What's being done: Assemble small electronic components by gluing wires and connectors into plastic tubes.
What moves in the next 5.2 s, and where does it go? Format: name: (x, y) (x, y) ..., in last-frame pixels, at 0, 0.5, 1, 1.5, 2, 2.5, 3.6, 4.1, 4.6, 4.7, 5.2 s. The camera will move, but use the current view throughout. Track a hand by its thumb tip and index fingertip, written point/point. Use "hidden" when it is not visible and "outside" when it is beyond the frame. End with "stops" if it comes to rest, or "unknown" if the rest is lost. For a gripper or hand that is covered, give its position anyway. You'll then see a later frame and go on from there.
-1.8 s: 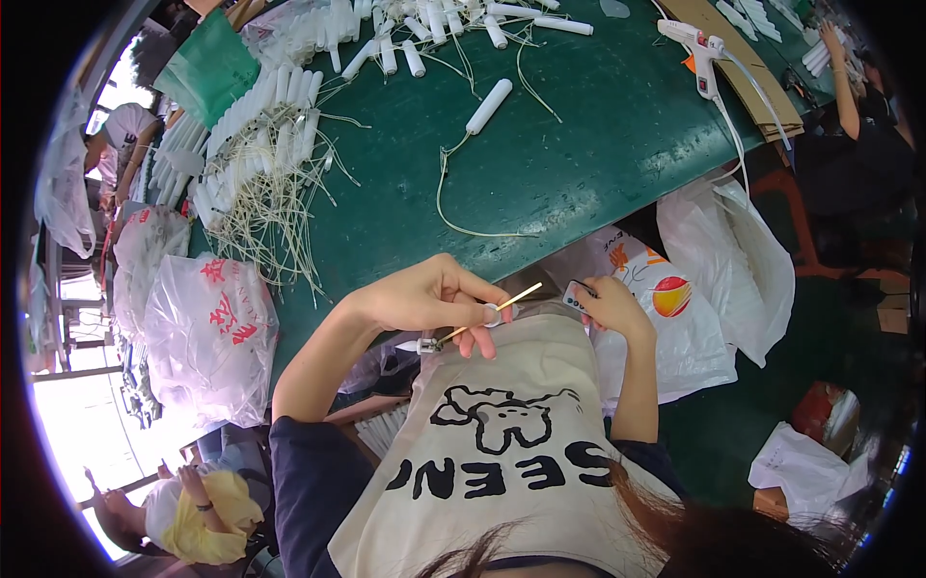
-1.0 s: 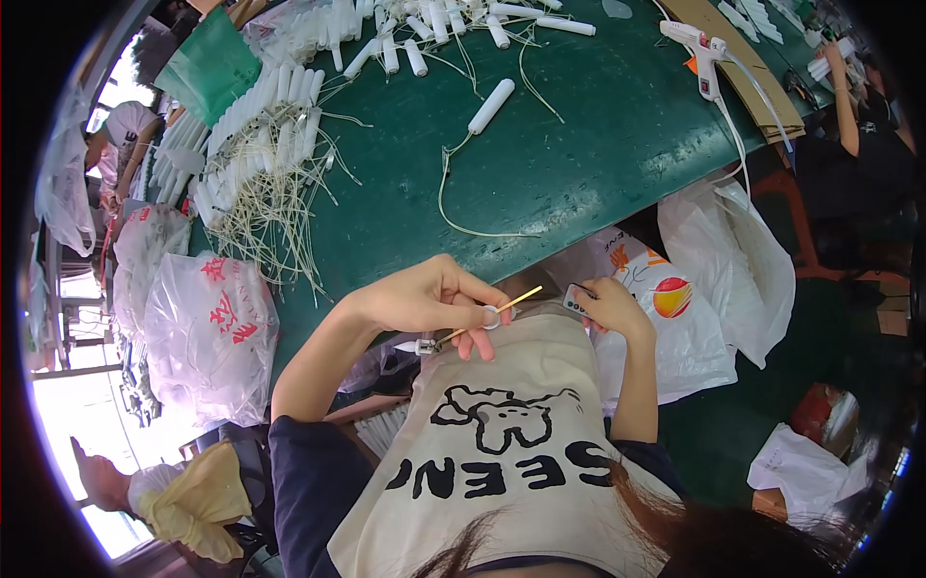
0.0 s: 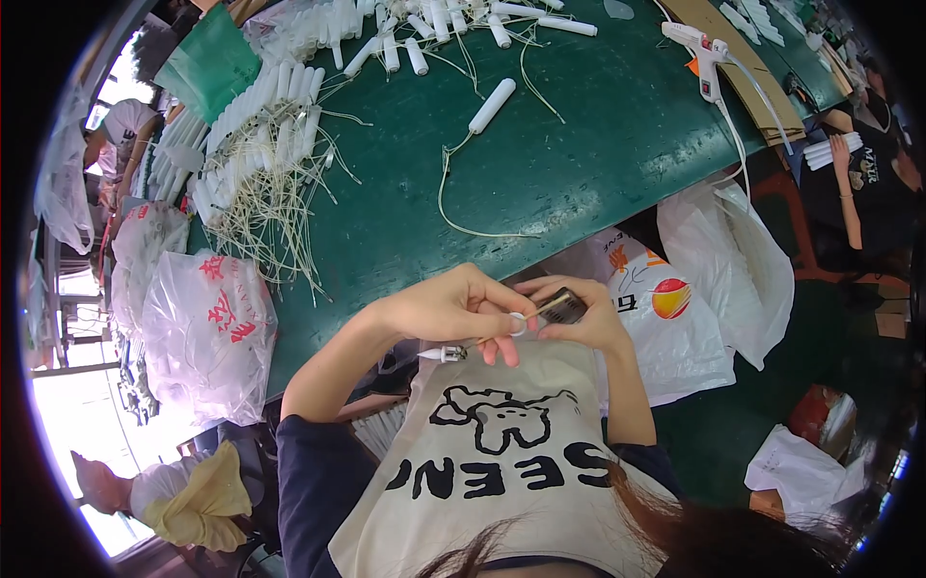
small remote control: (561, 306) (562, 297) (557, 302) (552, 316) (576, 293) (570, 318) (570, 314) (635, 131) (604, 277) (600, 292) (588, 292)
brass strip with LED flame tip: (493, 334) (507, 317) (503, 322) (505, 351) hidden hidden hidden hidden hidden hidden hidden
white plastic candle tube with string: (518, 324) (527, 307) (515, 319) (518, 349) (526, 374) (525, 373) (522, 370) (512, 376) (521, 375) (525, 375) (526, 370)
left hand: (520, 324)/(536, 327) (520, 311)/(538, 290) (513, 322)/(531, 320) (511, 364)/(530, 363) (510, 396)/(528, 398) (507, 396)/(527, 398) (512, 389)/(528, 394) (507, 385)/(525, 387) (508, 399)/(528, 399) (510, 399)/(530, 399) (513, 393)/(534, 393)
right hand: (536, 325)/(539, 297) (534, 314)/(546, 296) (531, 322)/(542, 306) (539, 336)/(542, 320) (566, 292)/(566, 301) (560, 307)/(566, 324) (563, 301)/(567, 322) (637, 114)/(644, 121) (599, 268)/(597, 272) (588, 299)/(596, 304) (579, 307)/(589, 309)

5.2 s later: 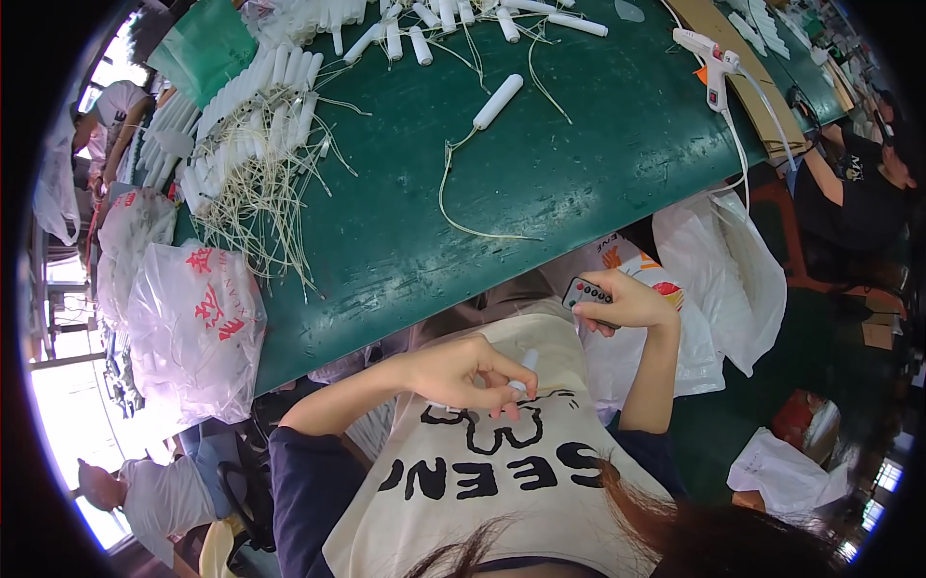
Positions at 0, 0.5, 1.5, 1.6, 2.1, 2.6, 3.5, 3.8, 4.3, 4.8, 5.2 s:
small remote control: (587, 296) (591, 307) (640, 191) (641, 143) (622, 123) (630, 134) stops
brass strip with LED flame tip: hidden hidden hidden hidden (520, 359) (493, 309) (391, 199) stops
white plastic candle tube with string: (524, 373) (522, 370) (520, 372) (521, 371) (505, 361) (536, 306) (535, 285) (527, 284) (508, 287) (515, 279) (508, 282)
left hand: (510, 396)/(531, 396) (507, 398)/(528, 398) (503, 397)/(524, 398) (505, 396)/(525, 396) (502, 370)/(519, 371) (495, 300)/(523, 277) (494, 228)/(524, 250) (510, 239)/(524, 284) (496, 222)/(502, 276) (498, 240)/(497, 286) (501, 238)/(502, 279)
right hand: (576, 310)/(586, 312) (580, 288)/(582, 312) (647, 159)/(632, 182) (647, 126)/(643, 143) (628, 115)/(638, 112) (529, 331)/(517, 303) (539, 289)/(543, 269) (539, 292)/(519, 277) (521, 302)/(501, 287) (521, 296)/(496, 284) (514, 299)/(486, 288)

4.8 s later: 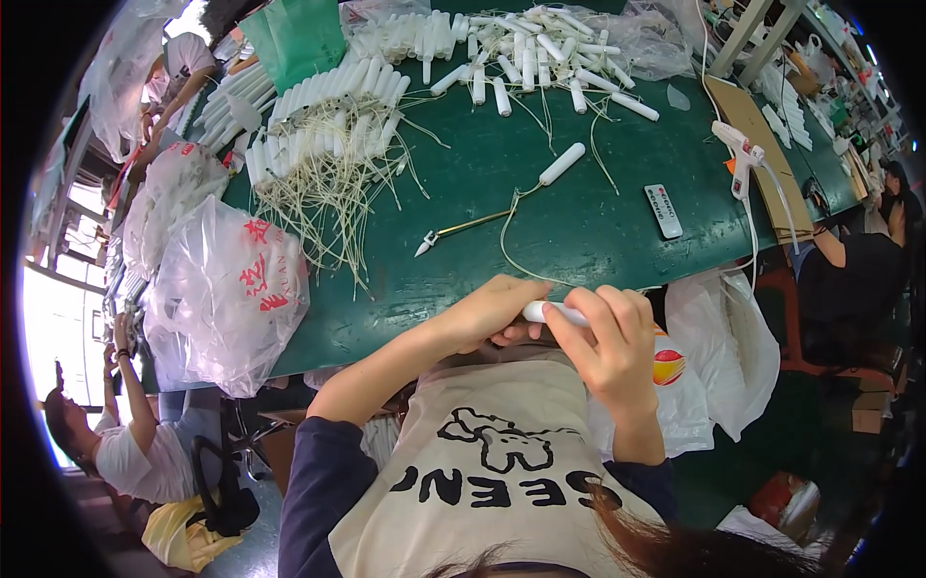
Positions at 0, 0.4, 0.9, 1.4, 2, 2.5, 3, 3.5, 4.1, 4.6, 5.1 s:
white plastic candle tube with string: (558, 314) (553, 315) (597, 303) (569, 303) (494, 328) (327, 280) (174, 425) (147, 427) (112, 288) (96, 356) (205, 301)
pair of yellow batteries: (537, 299) (536, 302) (432, 222) (393, 247) (444, 325) (287, 286) (157, 463) (148, 470) (104, 330) (151, 309) (191, 294)
left hand: (546, 281)/(539, 320) (549, 279)/(544, 314) (466, 232)/(437, 222) (413, 252)/(392, 241) (482, 348)/(475, 318) (310, 287)/(355, 283) (162, 485)/(177, 421) (137, 457)/(137, 415) (100, 311)/(111, 271) (78, 387)/(89, 333) (204, 285)/(211, 300)
right hand: (563, 328)/(549, 311) (558, 329)/(543, 313) (612, 312)/(604, 291) (584, 314)/(579, 288) (484, 350)/(525, 323) (566, 303)/(577, 289) (564, 303)/(560, 308) (532, 320)/(534, 326) (523, 318)/(527, 323) (511, 324)/(515, 328) (506, 323)/(511, 327)

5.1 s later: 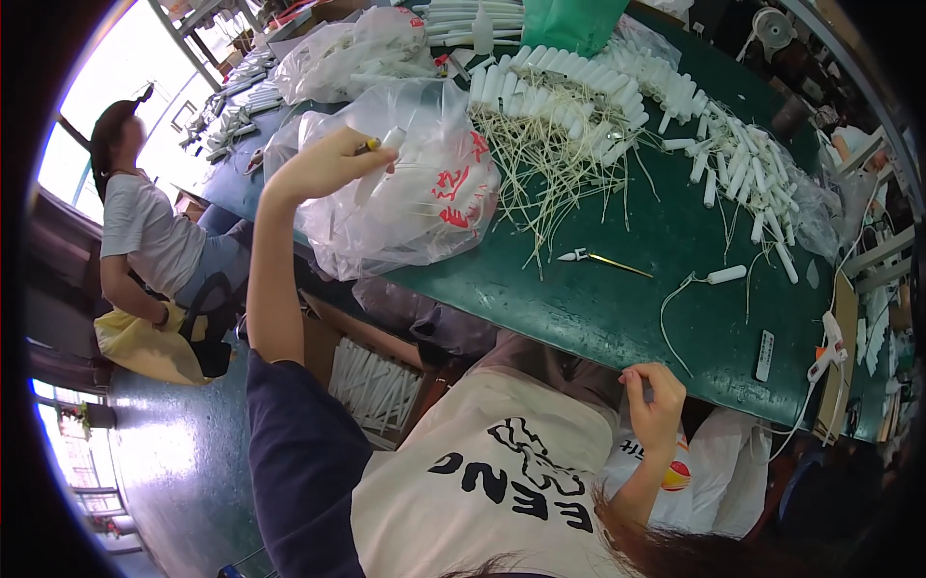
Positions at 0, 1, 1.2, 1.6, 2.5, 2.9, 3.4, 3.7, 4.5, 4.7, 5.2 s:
white plastic candle tube with string: (726, 275) (726, 275) (726, 275) (726, 275) (726, 275) (726, 275) (743, 279) (751, 398) (702, 400) stops
pair of yellow batteries: (369, 146) (429, 155) (441, 149) (489, 174) (632, 267) (698, 210) (723, 276) (713, 394) (721, 381) (721, 377) (720, 367)
left hand: (394, 149)/(381, 167) (412, 162)/(415, 157) (432, 157)/(420, 148) (443, 172)/(432, 161) (645, 271)/(614, 255) (710, 225)/(680, 218) (730, 296)/(709, 281) (718, 402)/(724, 378) (728, 351)/(738, 339) (721, 360)/(735, 348) (728, 353)/(744, 337)
right hand: (633, 371)/(634, 376) (639, 374)/(640, 378) (637, 375)/(639, 378) (636, 377)/(638, 380) (652, 371)/(655, 373) (677, 382)/(680, 385) (701, 385)/(702, 386) (742, 395)/(742, 365) (683, 396)/(689, 389) stops

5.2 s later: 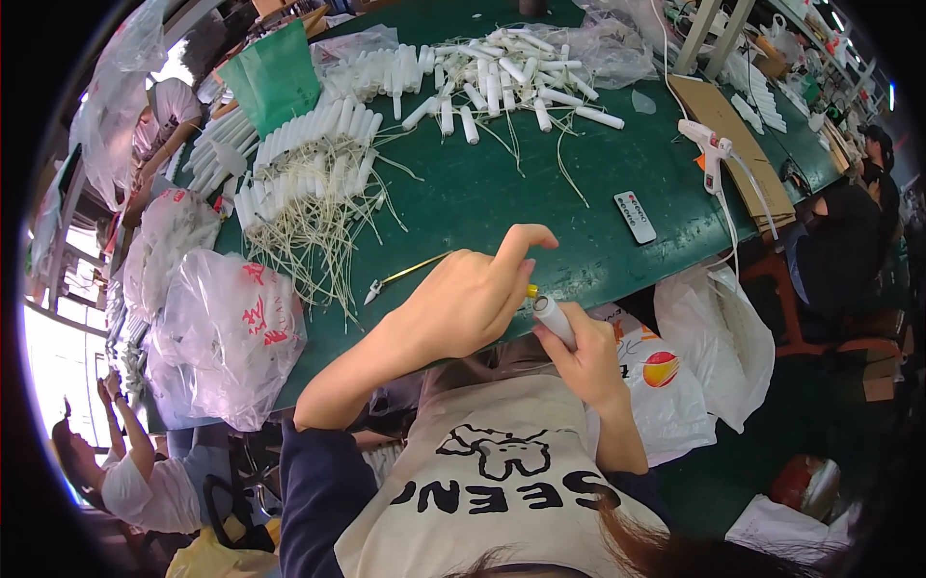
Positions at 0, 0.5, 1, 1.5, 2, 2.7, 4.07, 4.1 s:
brass strip with LED flame tip: (407, 272) (407, 272) (407, 272) (407, 272) (436, 259) (485, 295) (479, 343) (479, 343)
white plastic candle tube with string: (556, 321) (546, 331) (539, 319) (513, 316) (543, 306) (529, 309) (516, 328) (517, 328)
pair of yellow batteries: (532, 292) (529, 298) (526, 304) (513, 310) (542, 300) (525, 301) hidden hidden
left hand: (529, 274)/(537, 244) (519, 306)/(547, 279) (550, 331)/(551, 304) (535, 344)/(527, 311) (439, 266)/(423, 247) (498, 282)/(496, 291) (506, 323)/(521, 324) (507, 324)/(522, 325)
right hand: (536, 331)/(546, 317) (527, 331)/(537, 316) (523, 332)/(531, 313) (585, 253)/(585, 241) (533, 320)/(524, 303) (524, 324)/(517, 302) (617, 215)/(645, 203) (619, 216)/(646, 205)

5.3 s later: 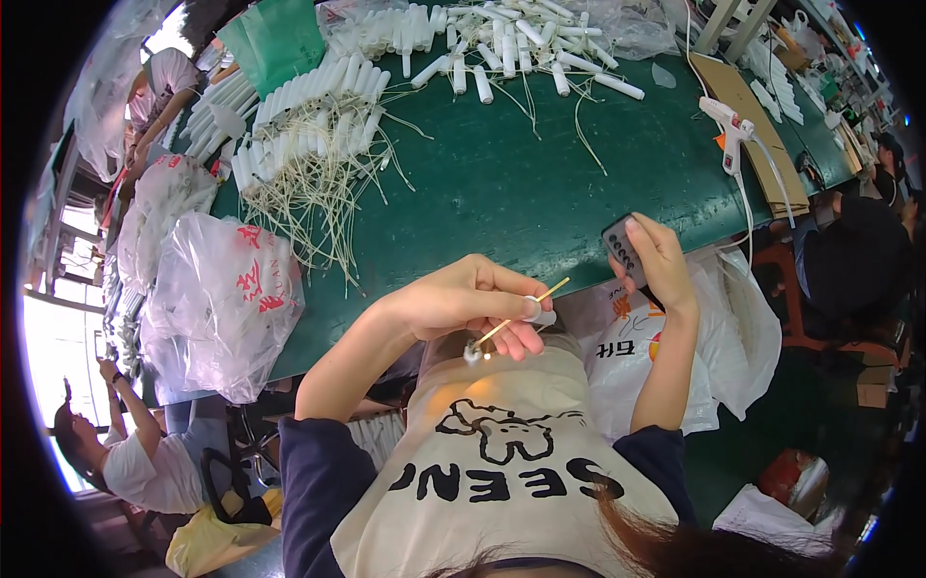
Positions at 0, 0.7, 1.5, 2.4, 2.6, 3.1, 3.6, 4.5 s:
small remote control: (625, 253) (624, 311) (636, 294) (647, 290) (659, 198) (644, 178) (649, 191) (649, 191)
brass strip with LED flame tip: (514, 318) (502, 323) (518, 334) (515, 335) (523, 331) (519, 324) (521, 268) hidden
white plastic candle tube with string: (538, 314) (539, 315) (544, 326) (547, 324) (548, 323) (547, 316) (595, 271) (590, 263)
left hand: (536, 307)/(548, 315) (536, 310)/(548, 317) (541, 329)/(552, 334) (542, 326)/(553, 332) (543, 325)/(552, 330) (538, 314)/(547, 320) (543, 240)/(559, 235) (564, 218)/(563, 265)
right hand: (630, 220)/(621, 248) (619, 300)/(625, 321) (637, 277)/(623, 288) (646, 268)/(642, 291) (646, 187)/(651, 207) (639, 170)/(659, 169) (583, 292)/(580, 270) (611, 269)/(596, 244)

